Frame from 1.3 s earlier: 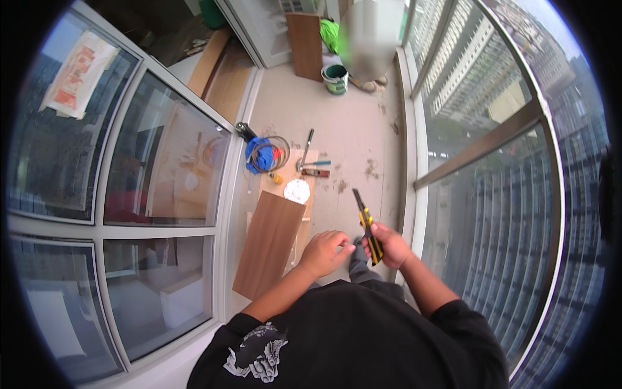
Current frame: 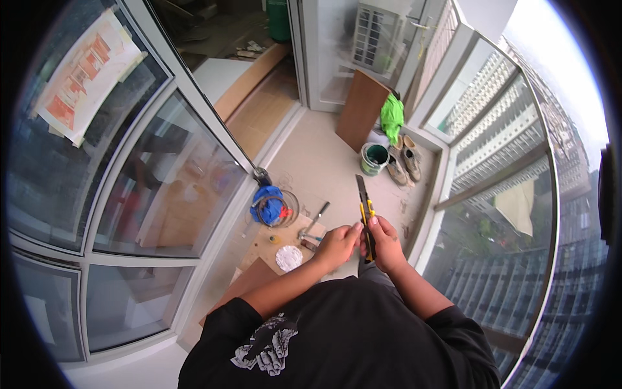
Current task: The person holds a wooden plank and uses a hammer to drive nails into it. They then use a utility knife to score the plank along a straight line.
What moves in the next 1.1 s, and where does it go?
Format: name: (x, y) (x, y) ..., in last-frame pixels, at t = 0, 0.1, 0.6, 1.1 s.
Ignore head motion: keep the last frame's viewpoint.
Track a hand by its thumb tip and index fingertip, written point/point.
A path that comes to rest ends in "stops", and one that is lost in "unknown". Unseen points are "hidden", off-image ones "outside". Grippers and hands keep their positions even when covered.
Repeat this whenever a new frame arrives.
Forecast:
yellow and black utility knife: (367, 222) (377, 205) (417, 134) (373, 105)
left hand: (358, 224)/(356, 244) (354, 216)/(351, 232) (315, 237)/(309, 243) (343, 109)/(343, 109)
right hand: (372, 218)/(362, 224) (378, 203)/(373, 211) (417, 140)/(408, 133) (372, 103)/(371, 108)

